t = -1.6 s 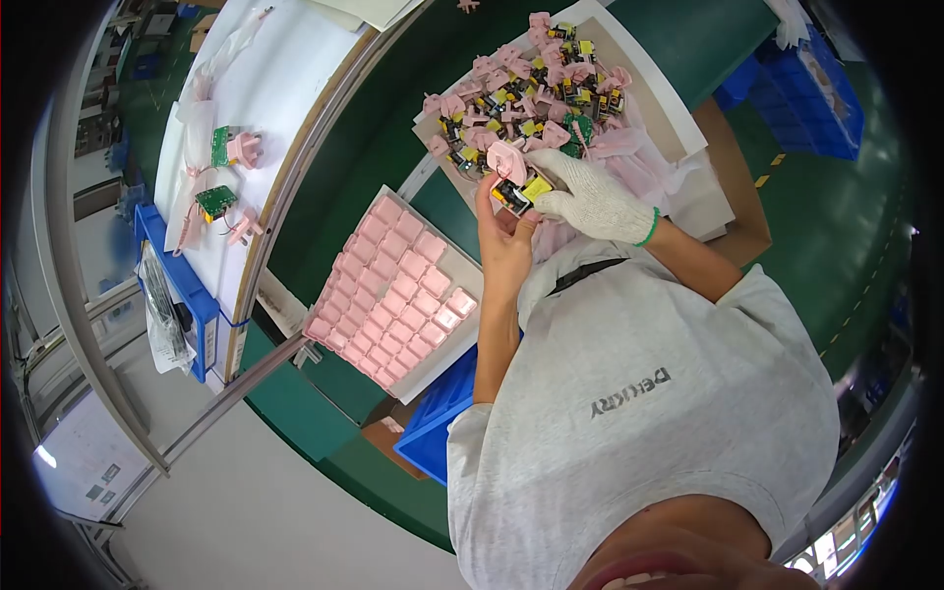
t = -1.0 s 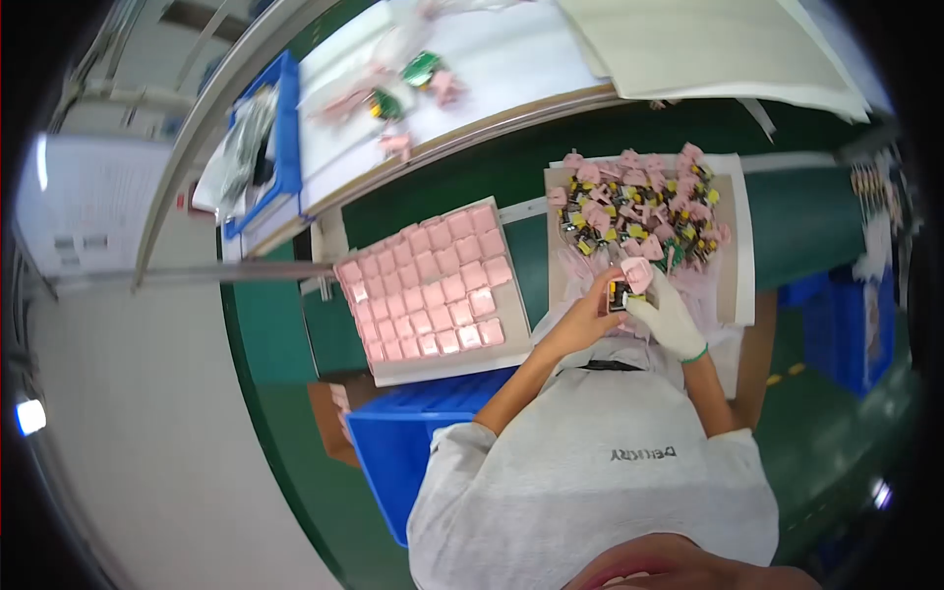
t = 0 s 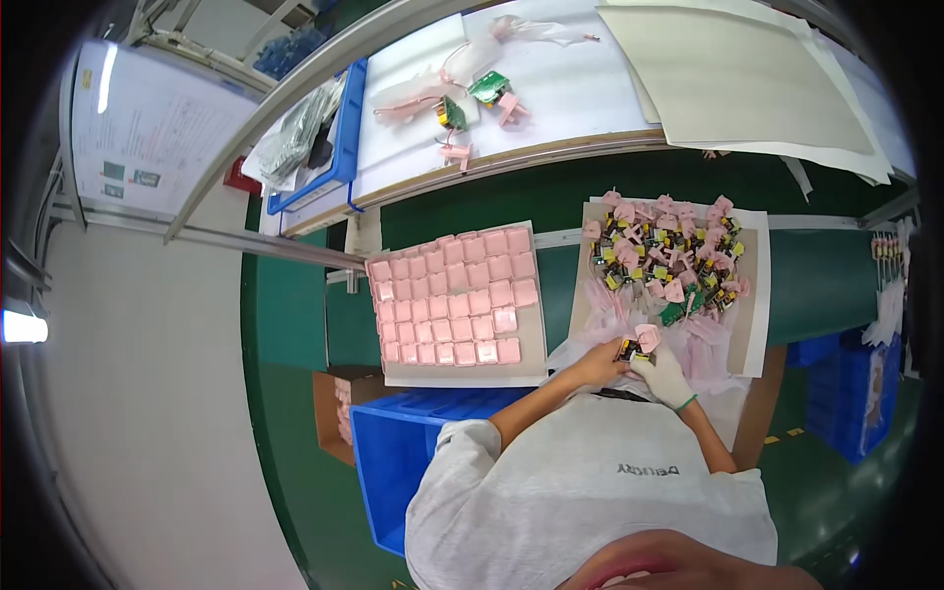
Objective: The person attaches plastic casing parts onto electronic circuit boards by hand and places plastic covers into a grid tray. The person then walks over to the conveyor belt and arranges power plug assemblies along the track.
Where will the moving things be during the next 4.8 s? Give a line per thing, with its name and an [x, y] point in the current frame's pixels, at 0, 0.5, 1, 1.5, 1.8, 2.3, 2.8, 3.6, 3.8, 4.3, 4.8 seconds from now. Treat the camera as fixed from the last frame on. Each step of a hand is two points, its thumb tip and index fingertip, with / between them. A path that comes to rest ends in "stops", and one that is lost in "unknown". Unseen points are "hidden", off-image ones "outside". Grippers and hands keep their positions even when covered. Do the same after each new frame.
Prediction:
circuit board with pink plug and sleeved cable: [636, 348] [653, 348] [559, 290] [483, 220] [493, 212] [510, 199] [526, 187] stops
circuit board with pink plug and sleeved cable: hidden hidden hidden hidden hidden hidden hidden [715, 314] [720, 323] [708, 309] [698, 338]
left hand: [629, 367]/[629, 346] [646, 358]/[653, 352] [542, 280]/[594, 277] [474, 227]/[476, 216] [469, 177]/[466, 170] [463, 236]/[461, 227] [568, 341]/[571, 329] [622, 339]/[628, 322] [667, 348]/[673, 313] [696, 351]/[699, 344] [705, 413]/[716, 408]
right hand: [638, 361]/[640, 338] [662, 367]/[659, 333] [600, 357]/[613, 325] [590, 266]/[589, 250] [596, 204]/[598, 193] [673, 333]/[679, 322] [671, 303]/[675, 294] [711, 315]/[718, 301] [726, 337]/[734, 325] [718, 315]/[728, 298] [714, 339]/[691, 331]

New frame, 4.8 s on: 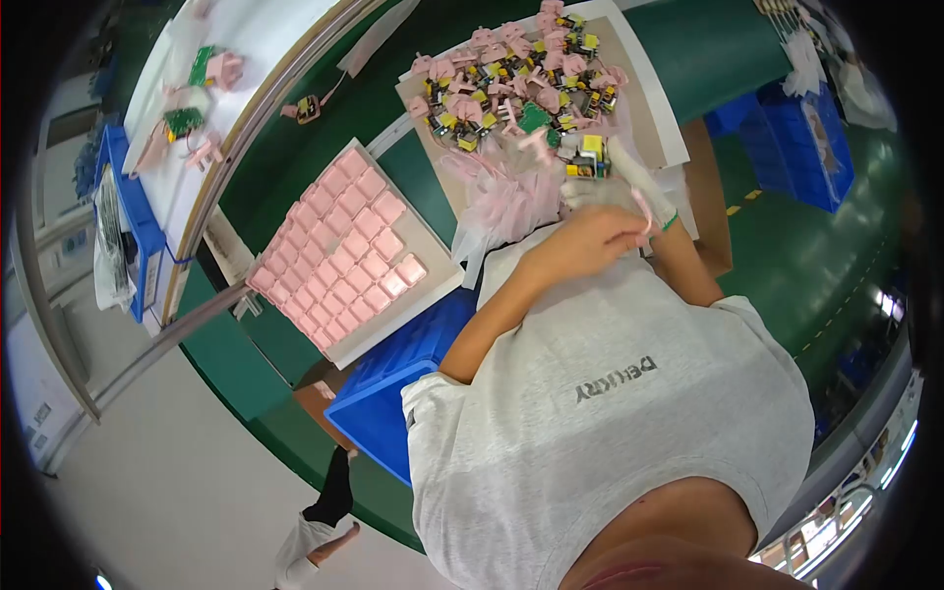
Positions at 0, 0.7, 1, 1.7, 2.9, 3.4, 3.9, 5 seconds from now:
circuit board with pink plug and sleeved cable: [584, 156] [481, 196] [451, 245] [446, 249] [409, 309] [400, 323] [401, 316] [393, 313]
left hand: [639, 239]/[651, 226] [424, 272]/[412, 271] [442, 264]/[426, 260] [459, 263]/[406, 242] [385, 324]/[400, 303] [374, 338]/[387, 309] [365, 335]/[377, 302] [368, 324]/[372, 301]
right hand: [606, 148]/[573, 152] [487, 201]/[466, 160] [479, 265]/[442, 227] [463, 285]/[435, 240] [424, 294]/[386, 314] [413, 321]/[375, 323] [411, 317]/[374, 311] [413, 305]/[367, 326]

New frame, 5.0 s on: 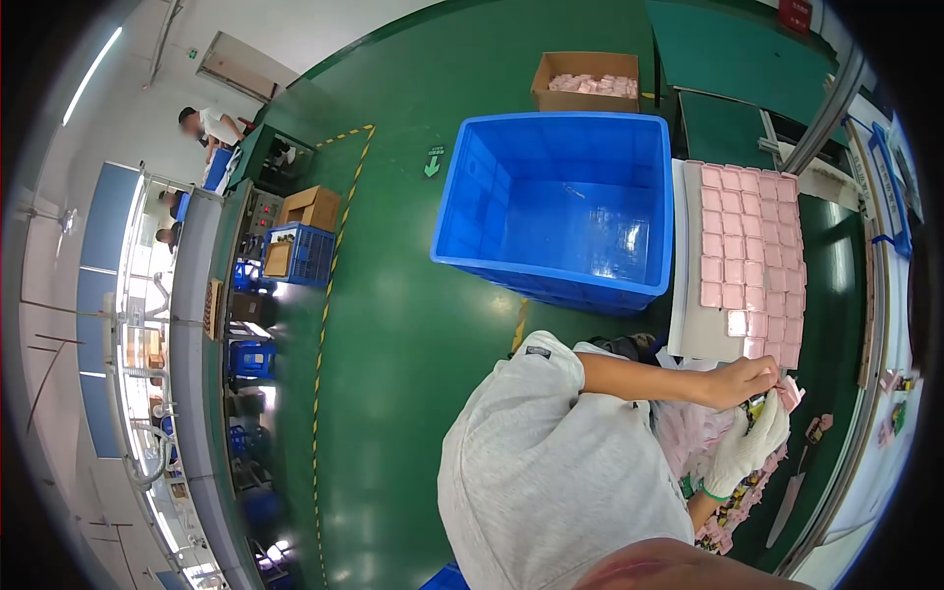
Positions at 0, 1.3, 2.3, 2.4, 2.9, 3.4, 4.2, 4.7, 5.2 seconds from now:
circuit board with pink plug and sleeved cable: [760, 400] [747, 395] [712, 376] [713, 369] [714, 374] [719, 377] [721, 377] [722, 377] [775, 306]
pink plastic cover: hidden [740, 390] [744, 380] [747, 380] [751, 395] [756, 402] [761, 415] [777, 432] [803, 331]
left hand: [772, 380]/[771, 383] [728, 413]/[760, 382] [731, 398]/[756, 366] [737, 401]/[758, 367] [755, 396]/[757, 392] [744, 418]/[758, 397] [747, 433]/[764, 411] [760, 438]/[781, 418] [804, 340]/[803, 334]
right hand: [749, 412]/[776, 390] [757, 407]/[772, 386] [746, 406]/[763, 388] [750, 407]/[767, 389] [756, 418]/[768, 409] [759, 426]/[766, 411] [755, 441]/[770, 426] [747, 460]/[767, 444] [725, 441]/[735, 429]

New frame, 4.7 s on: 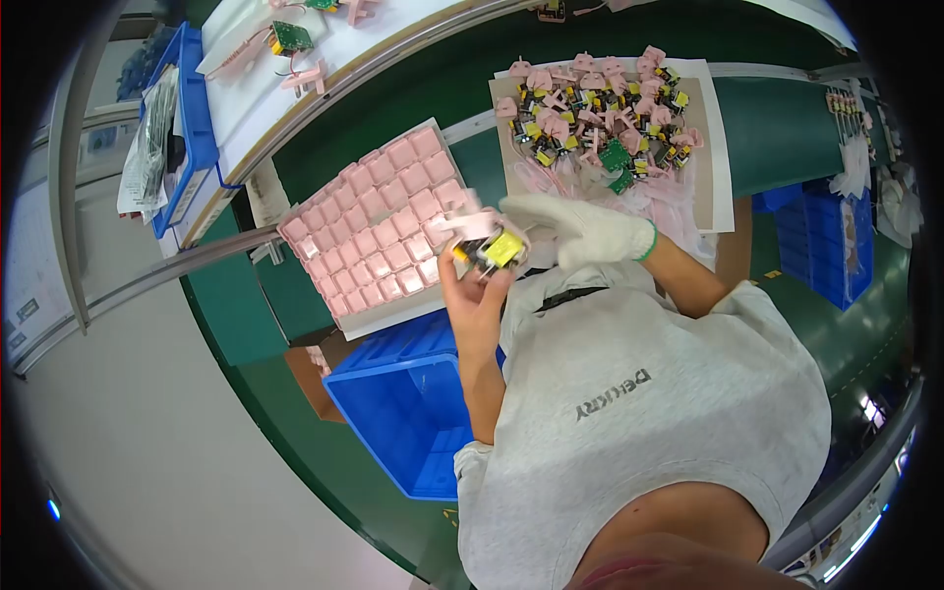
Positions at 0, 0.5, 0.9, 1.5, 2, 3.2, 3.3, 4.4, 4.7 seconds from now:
circuit board with pink plug and sleeved cable: [488, 245] [375, 194] [409, 141] [464, 71] stops
pink plastic cover: [484, 233] [381, 197] hidden hidden hidden hidden hidden hidden hidden
circuit board with pink plug and sleeved cable: [615, 156] [615, 156] [615, 156] [615, 156] [637, 162] [767, 180] [768, 182] [669, 201] [682, 202]
left hand: [501, 270]/[467, 233] [387, 195]/[385, 187] [350, 100]/[347, 105] [352, 121]/[342, 122] [508, 204]/[507, 193] [684, 205]/[680, 176] [685, 210]/[684, 183] [632, 189]/[629, 182] [611, 177]/[607, 172]
right hand: [537, 257]/[507, 217] [541, 243]/[525, 219] [481, 83]/[468, 60] [626, 202]/[634, 180] [632, 168]/[644, 138] [794, 191]/[757, 146] [799, 195]/[764, 150] [652, 221]/[668, 216] [681, 229]/[683, 231]

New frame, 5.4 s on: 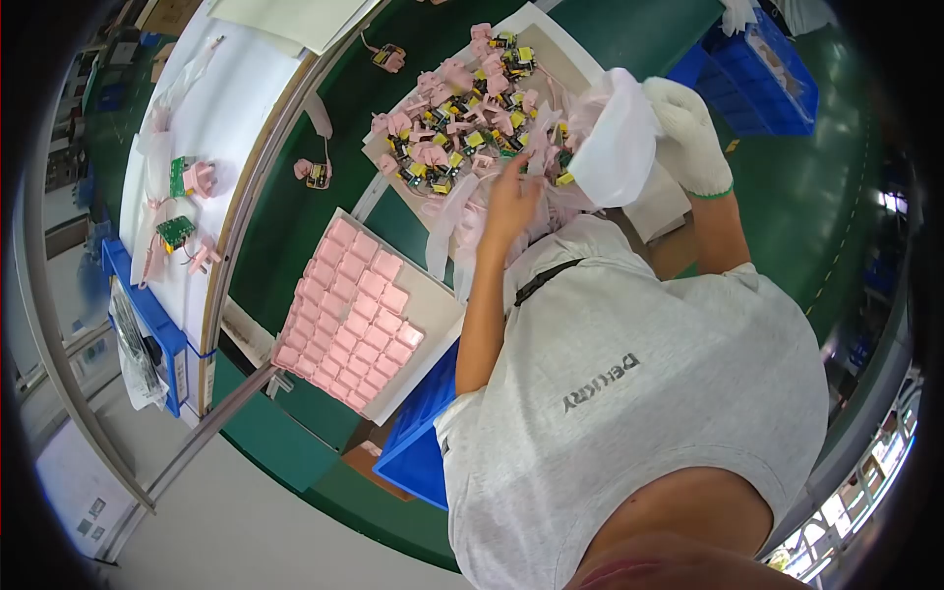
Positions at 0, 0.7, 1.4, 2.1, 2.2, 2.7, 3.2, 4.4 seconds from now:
circuit board with pink plug and sleeved cable: [563, 170] [559, 180] [565, 183] [383, 207] [399, 217] [453, 246] [465, 192] [440, 258]
pink plastic cover: [409, 335] [409, 335] [409, 335] [409, 335] [409, 335] [409, 335] [407, 335] [441, 263]
left hand: [534, 180]/[524, 158] [541, 152]/[545, 156] [513, 187]/[513, 178] [362, 230]/[391, 186] [372, 236]/[408, 195] [443, 248]/[456, 232] [418, 329]/[407, 332] [414, 268]/[423, 240]
right hand: [649, 114]/[640, 118] [644, 182]/[650, 186] [730, 228]/[718, 226] [553, 247]/[554, 238] [528, 231]/[517, 225] [481, 246]/[437, 238] [493, 195]/[469, 196] [462, 270]/[432, 247]

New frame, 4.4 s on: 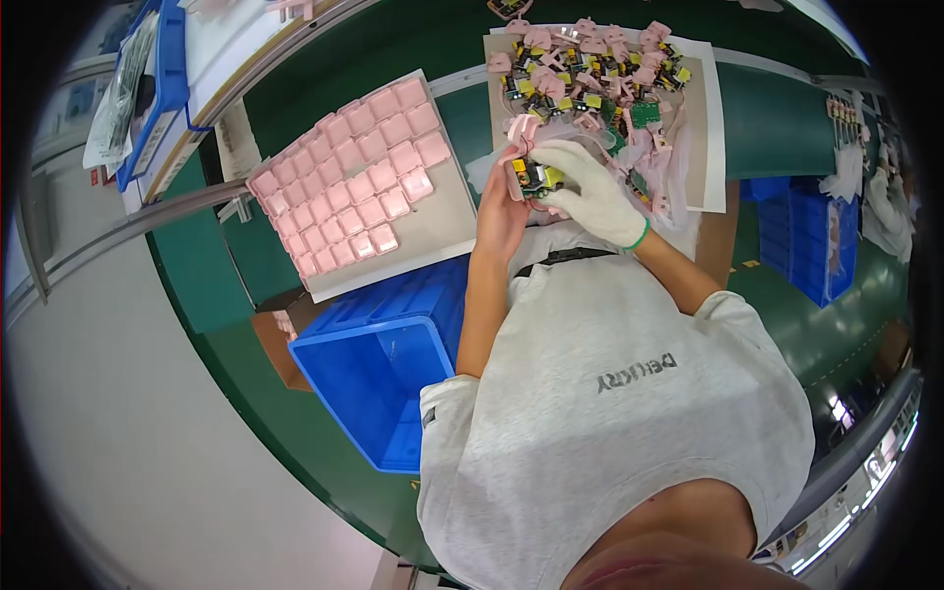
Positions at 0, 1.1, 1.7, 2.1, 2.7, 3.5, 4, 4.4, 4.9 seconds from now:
circuit board with pink plug and sleeved cable: [534, 174] [543, 171] [538, 173] [545, 165] [544, 168] [556, 172] [555, 174] [504, 206] [350, 67]
pink plastic cover: [513, 180] [520, 163] [520, 166] [521, 169] [526, 176] [539, 177] [529, 180] [516, 183] [356, 72]
left hand: [497, 165]/[519, 147] [504, 158]/[530, 140] [510, 158]/[523, 145] [513, 155]/[521, 135] [554, 195]/[526, 147] [550, 179]/[543, 157] [550, 181]/[544, 165] [489, 209]/[478, 165] [342, 79]/[343, 74]
right hand: [549, 199]/[535, 158] [559, 198]/[549, 159] [559, 195]/[546, 155] [561, 182]/[557, 149] [568, 186]/[563, 153] [575, 188]/[569, 164] [573, 193]/[570, 161] [564, 232]/[551, 198] [516, 46]/[516, 15]

